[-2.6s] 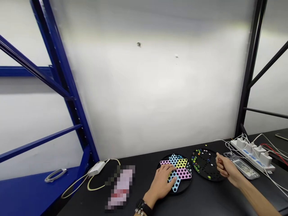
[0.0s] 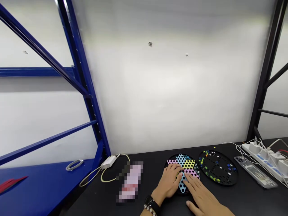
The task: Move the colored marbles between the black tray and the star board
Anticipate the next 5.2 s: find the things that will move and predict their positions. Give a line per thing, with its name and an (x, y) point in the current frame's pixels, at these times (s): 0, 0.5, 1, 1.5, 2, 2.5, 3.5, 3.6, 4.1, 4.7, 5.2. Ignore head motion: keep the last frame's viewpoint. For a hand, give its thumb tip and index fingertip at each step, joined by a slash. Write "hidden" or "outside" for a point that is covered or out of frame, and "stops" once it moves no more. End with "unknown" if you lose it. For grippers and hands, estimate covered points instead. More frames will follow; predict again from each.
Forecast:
handful of blue marbles: (231, 168) hidden hidden hidden (228, 175) (230, 170) (219, 164) (217, 164) hidden hidden hidden
right hand: (189, 203)/(182, 181) (231, 167)/(227, 163) (230, 169)/(228, 169) (223, 170)/(220, 170) (225, 176)/(223, 175) (226, 173)/(227, 170) (215, 155)/(218, 160) (214, 161)/(217, 164) (213, 145)/(213, 151) (210, 147)/(210, 150) (201, 154)/(201, 158)

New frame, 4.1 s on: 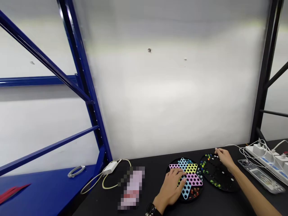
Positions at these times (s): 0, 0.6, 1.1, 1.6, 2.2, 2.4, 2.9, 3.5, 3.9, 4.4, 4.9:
handful of blue marbles: hidden hidden hidden (208, 156) (207, 166) (207, 170) (210, 168) (214, 165) hidden hidden hidden
left hand: (186, 178)/(188, 175) (185, 177)/(188, 174) (185, 177)/(188, 174) (185, 178)/(188, 174) (186, 178)/(188, 175) (185, 178)/(188, 176) (185, 179)/(188, 176) (182, 174)/(185, 171) (162, 163)/(168, 161) (166, 164)/(170, 161) (170, 165)/(172, 161)
right hand: (216, 148)/(216, 154) (213, 150)/(213, 153) (203, 157)/(204, 161) (204, 150)/(203, 156) (203, 168)/(204, 171) (206, 172)/(205, 174) unknown

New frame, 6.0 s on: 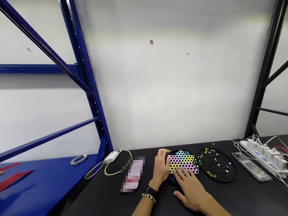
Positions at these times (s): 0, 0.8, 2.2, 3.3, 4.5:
left hand: (169, 155)/(171, 153) (169, 156)/(172, 153) (170, 169)/(166, 172) (173, 181)/(174, 180) (172, 175)/(175, 176)
right hand: (174, 193)/(172, 173) (173, 197)/(171, 176) (178, 183)/(176, 182) (177, 189)/(174, 181) (178, 187)/(176, 182)

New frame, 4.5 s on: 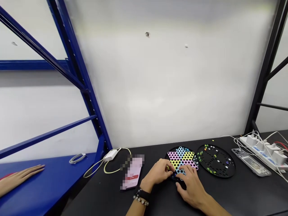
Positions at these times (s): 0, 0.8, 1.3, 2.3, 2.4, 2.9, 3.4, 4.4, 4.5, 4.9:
handful of yellow-green marbles: (212, 171) (216, 165) (219, 161) (219, 160) (220, 160) (225, 160) (229, 156) (216, 146) hidden hidden
left hand: (171, 172)/(174, 173) (171, 159)/(173, 164) (170, 156)/(171, 162) (171, 156)/(171, 163) (171, 156)/(171, 163) (171, 157)/(172, 163) (171, 156)/(173, 163) (171, 157)/(172, 165) stops
right hand: (178, 183)/(175, 179) (205, 171)/(205, 171) (215, 149)/(217, 159) (217, 149)/(212, 153) (217, 151)/(212, 153) (225, 164)/(221, 163) (224, 149)/(224, 153) (213, 138)/(211, 143) (212, 139)/(211, 143) (208, 147)/(209, 147)

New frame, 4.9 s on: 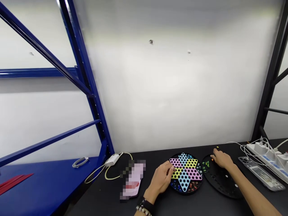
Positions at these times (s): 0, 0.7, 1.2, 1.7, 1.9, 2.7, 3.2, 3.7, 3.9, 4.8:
left hand: (174, 166)/(174, 174) (173, 166)/(174, 174) (172, 165)/(173, 173) (166, 162)/(170, 168) (161, 162)/(167, 166) (163, 164)/(168, 167) (163, 162)/(167, 166) (167, 168)/(171, 167) (167, 167)/(171, 167) (170, 165)/(173, 168)
right hand: (213, 154)/(214, 154) (210, 148)/(212, 154) (207, 162)/(208, 163) (186, 146)/(189, 156) (166, 159)/(168, 164) (161, 172)/(159, 164) (168, 150)/(165, 154) (201, 143)/(197, 146) (213, 151)/(212, 153) (221, 148)/(219, 150)

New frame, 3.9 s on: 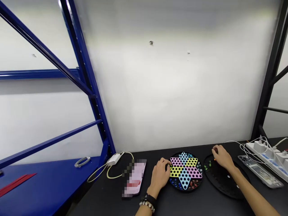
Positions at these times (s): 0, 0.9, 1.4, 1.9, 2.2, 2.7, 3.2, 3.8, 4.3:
star-shaped Chinese checkers board: (184, 170) (184, 170) (184, 170) (184, 170) (184, 170) (184, 170) (184, 172) (183, 175) (182, 176)
left hand: (167, 165)/(171, 166) (170, 164)/(173, 166) (171, 162)/(173, 168) (171, 162)/(173, 168) (171, 162)/(172, 168) (170, 162)/(172, 168) (171, 164)/(168, 178) (169, 161)/(164, 175) (168, 161)/(166, 175)
right hand: (212, 150)/(212, 151) (220, 146)/(219, 148) (207, 162)/(207, 160) (210, 160)/(210, 162) (210, 157)/(213, 162) (204, 162)/(205, 164) (206, 167)/(206, 167) (180, 145)/(183, 153) (169, 159)/(169, 161)

